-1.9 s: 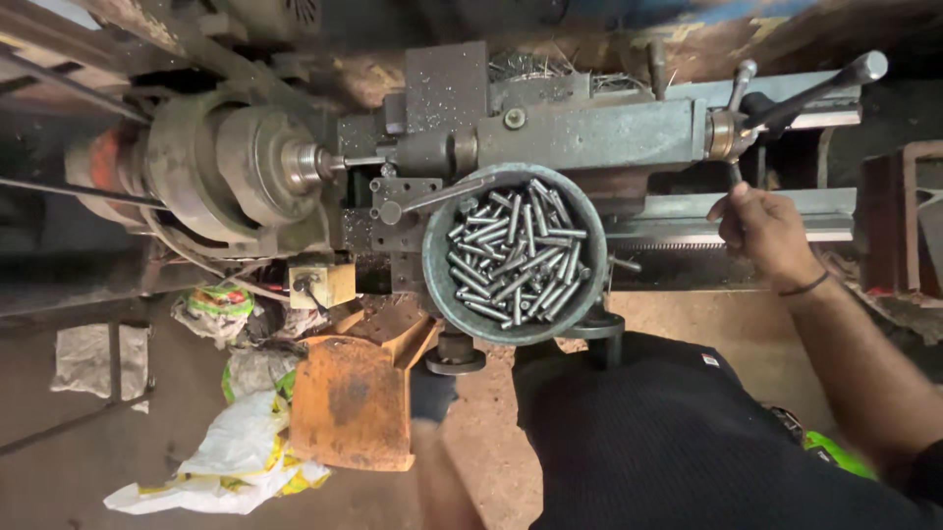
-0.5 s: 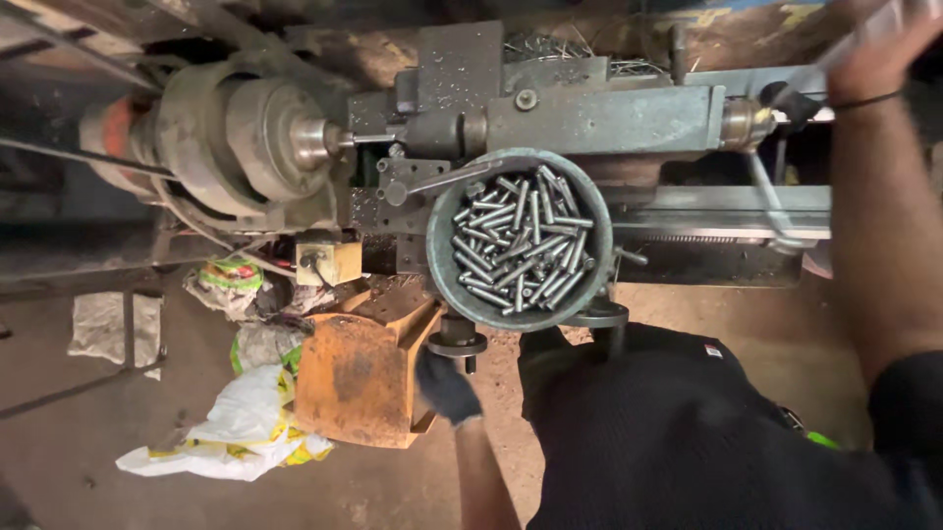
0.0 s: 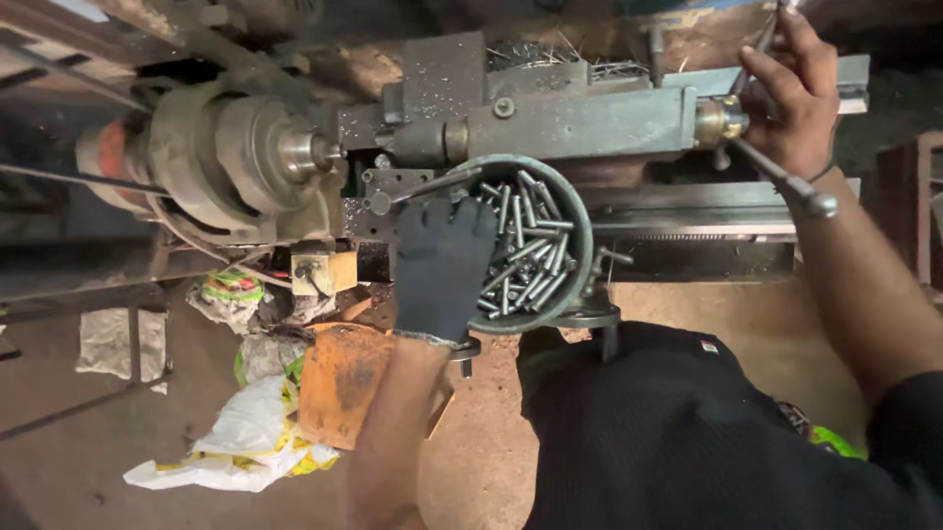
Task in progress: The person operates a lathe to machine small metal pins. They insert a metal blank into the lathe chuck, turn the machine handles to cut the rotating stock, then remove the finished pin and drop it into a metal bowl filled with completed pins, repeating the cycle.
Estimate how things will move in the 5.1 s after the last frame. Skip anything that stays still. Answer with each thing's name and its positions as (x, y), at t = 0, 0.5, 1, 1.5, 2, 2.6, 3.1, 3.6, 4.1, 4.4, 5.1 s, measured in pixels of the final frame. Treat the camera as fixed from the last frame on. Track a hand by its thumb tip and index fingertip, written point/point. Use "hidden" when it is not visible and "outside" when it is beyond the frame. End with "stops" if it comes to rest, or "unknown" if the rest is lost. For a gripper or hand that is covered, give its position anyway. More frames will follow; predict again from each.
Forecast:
spoked tailstock handwheel: (728, 121) (719, 127) (724, 125) (727, 126) (737, 126) (751, 124) (743, 124) (750, 117) stops
left hand: (475, 236)/(478, 217) (488, 238)/(495, 208) (486, 221)/(500, 182) (450, 228)/(459, 196) (359, 152)/(368, 141) (366, 153)/(376, 142) (400, 301)/(401, 291) (493, 355)/(489, 363) (461, 347)/(442, 342) (479, 346)/(422, 334) (426, 359)/(433, 362)
right hand: (731, 87)/(745, 56) (722, 117)/(715, 93) (714, 131)/(719, 113) (716, 138)/(722, 119) (721, 145)/(722, 123) (853, 123)/(810, 147) (749, 166)/(726, 210) (752, 159)/(722, 204) (746, 164)/(718, 205) (746, 165)/(719, 206) (710, 127)/(726, 135)

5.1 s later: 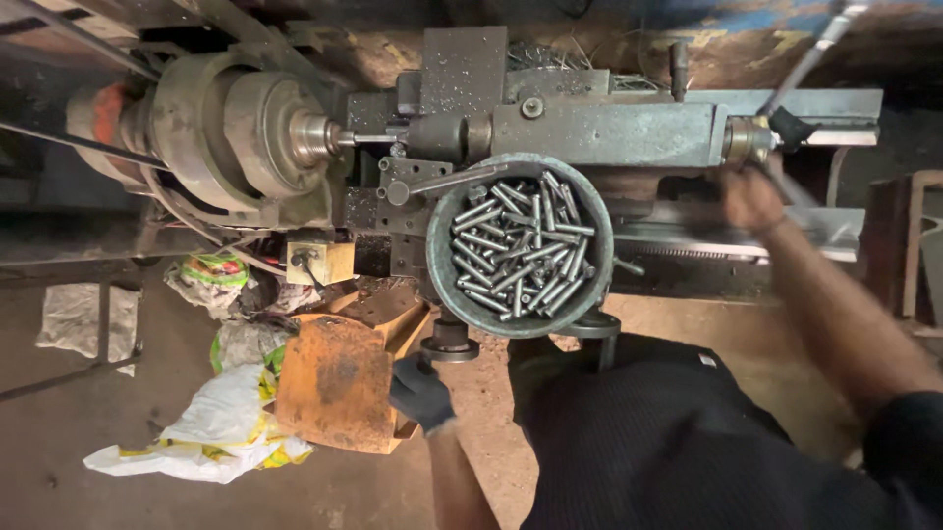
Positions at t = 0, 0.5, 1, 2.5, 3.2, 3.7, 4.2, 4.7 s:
left hand: (415, 358)/(422, 362) (443, 277)/(444, 251) (484, 237)/(482, 224) (367, 143)/(383, 136) (413, 327)/(429, 321) (442, 348)/(438, 326) (483, 345)/(410, 339) (412, 361)/(453, 339)
right hand: (719, 147)/(733, 156) (795, 96)/(860, 30) (763, 109)/(801, 60) (804, 170)/(779, 191) (757, 177)/(736, 227) (762, 174)/(732, 222) (760, 174)/(729, 223) (727, 202)/(736, 232)

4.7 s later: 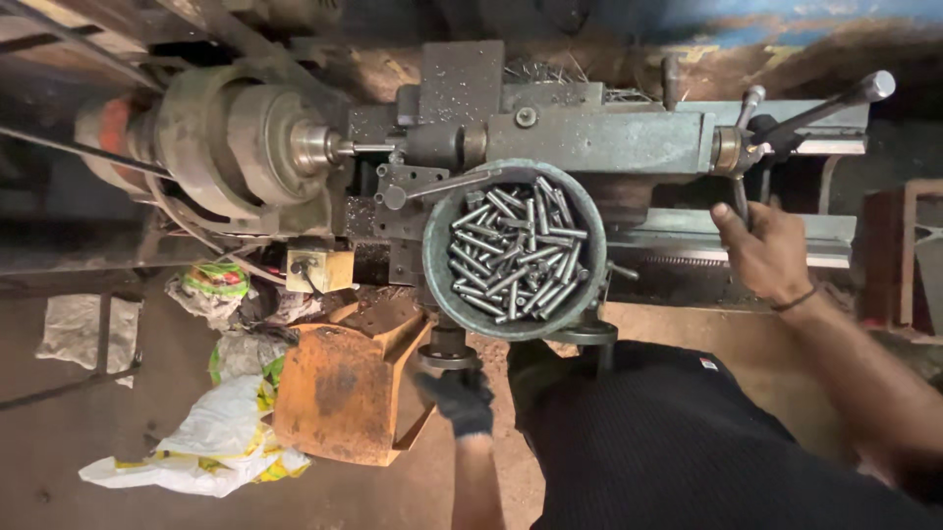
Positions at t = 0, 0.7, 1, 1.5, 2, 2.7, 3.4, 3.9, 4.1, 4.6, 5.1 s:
small steel pin: hidden hidden hidden (415, 210) (402, 178) (390, 148) (374, 147) stops
left hand: (412, 370)/(452, 348) (411, 341)/(391, 335) (484, 251)/(495, 227) (418, 201)/(411, 182) (364, 145)/(368, 130) (370, 153)/(386, 144) (384, 298)/(386, 294) (487, 366)/(486, 371) (452, 360)/(443, 341) (473, 359)/(421, 346) (460, 353)/(463, 353)
right hand: (721, 211)/(731, 241) (854, 53)/(870, 27) (742, 143)/(781, 88) (733, 154)/(750, 100) (723, 178)/(727, 156) (782, 179)/(763, 210) (747, 195)/(722, 233) (748, 193)/(716, 231) (747, 196)/(716, 234) (743, 196)/(714, 234) (726, 208)/(726, 244)

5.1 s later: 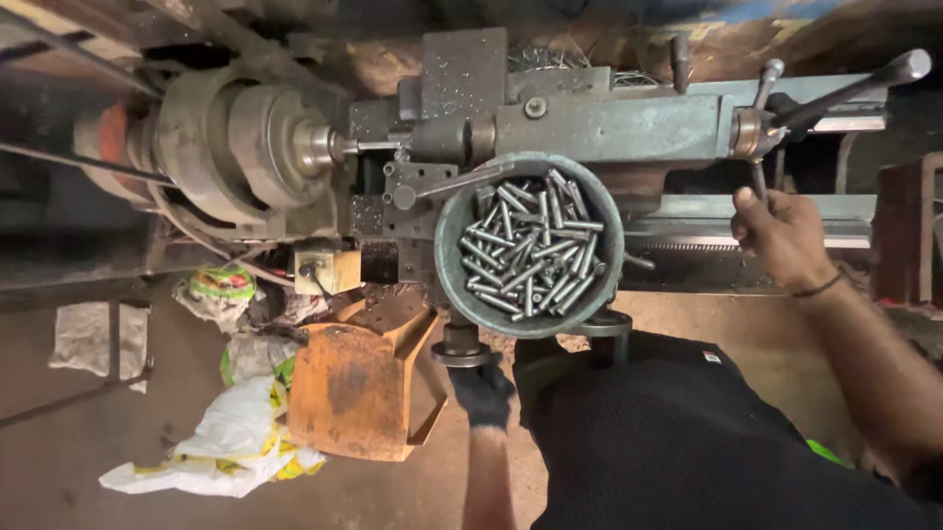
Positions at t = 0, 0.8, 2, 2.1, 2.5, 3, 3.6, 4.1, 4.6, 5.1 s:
small steel pin: hidden hidden (475, 210) (360, 162) (392, 135) (394, 144) (392, 141) (379, 142) stops
left hand: (471, 348)/(473, 347) (448, 302)/(440, 279) (479, 213)/(478, 185) (367, 172)/(374, 146) (373, 150)/(386, 136) (377, 151)/(385, 147) (374, 153)/(384, 129) (439, 333)/(449, 311) (493, 342)/(486, 333) (470, 357)/(453, 346)
right hand: (739, 191)/(739, 227) (859, 19)/outside (762, 111)/(766, 71) (760, 111)/(768, 74) (776, 137)/(767, 94) (744, 157)/(748, 148) (755, 187)/(733, 192) (756, 188)/(726, 219) stops

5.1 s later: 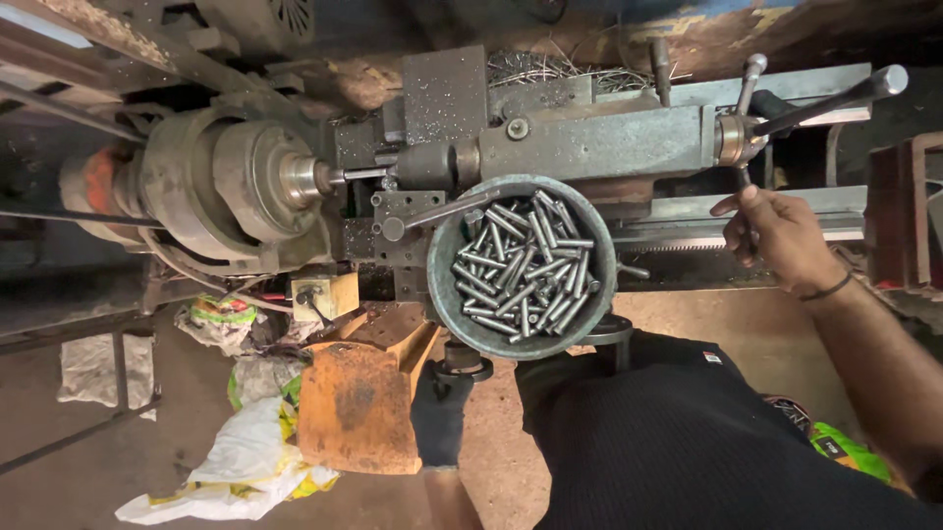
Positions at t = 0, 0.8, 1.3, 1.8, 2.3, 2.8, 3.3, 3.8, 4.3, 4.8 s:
spoked tailstock handwheel: (748, 138) (745, 140) (732, 124) (725, 122) (717, 120) (747, 131) (756, 146) (756, 140) (760, 137) (772, 125)
small cross-slide handwheel: (463, 368) (462, 371) (468, 367) (468, 367) (468, 367) (468, 367) (468, 367) (468, 367) (472, 370) (482, 366)
small steel pin: hidden hidden hidden hidden (411, 263) (386, 157) (388, 171) (385, 171) (371, 170) (371, 170)
left hand: (472, 371)/(455, 360) (461, 382)/(457, 382) (418, 370)/(415, 358) (512, 272)/(494, 244) (385, 252)/(395, 236) (359, 160)/(359, 140) (366, 176)/(383, 168) (371, 187)/(375, 165) (457, 363)/(474, 360) (515, 375)/(512, 385)
right hand: (747, 188)/(719, 214) (721, 202)/(729, 230) (699, 160)/(712, 167) unknown

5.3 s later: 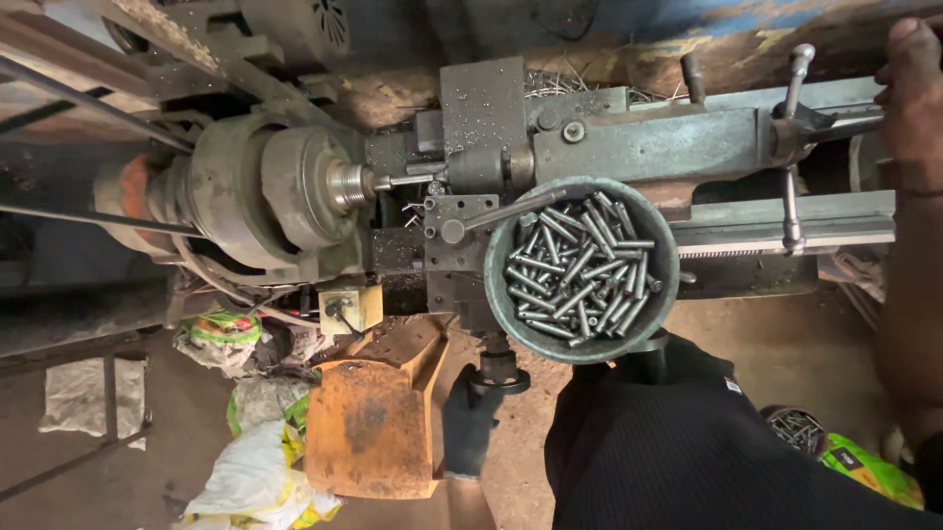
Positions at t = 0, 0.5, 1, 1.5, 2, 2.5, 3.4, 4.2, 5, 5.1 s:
spoked tailstock handwheel: (790, 135) (784, 136) (787, 137) (773, 148) (766, 149) (756, 151) (754, 155) (755, 149) (762, 138) (760, 139)
small steel pin: hidden hidden hidden hidden hidden (455, 226) hidden (392, 179) stops
left hand: (498, 387)/(477, 365) (521, 385)/(464, 373) (502, 381)/(497, 379) (438, 382)/(425, 377) (537, 266)/(549, 249) (452, 226)/(463, 203) (384, 187)/(403, 178) (435, 352)/(450, 342) (472, 385)/(467, 370) (485, 382)/(468, 372)
right hand: (907, 34)/(888, 35) (901, 46)/(879, 51) outside/(899, 93) (750, 99)/(766, 104) (779, 112)/(805, 63) (745, 145)/(749, 110) (769, 190)/(763, 179) (765, 191)/(751, 234) (767, 182)/(747, 224) (766, 183)/(746, 224)

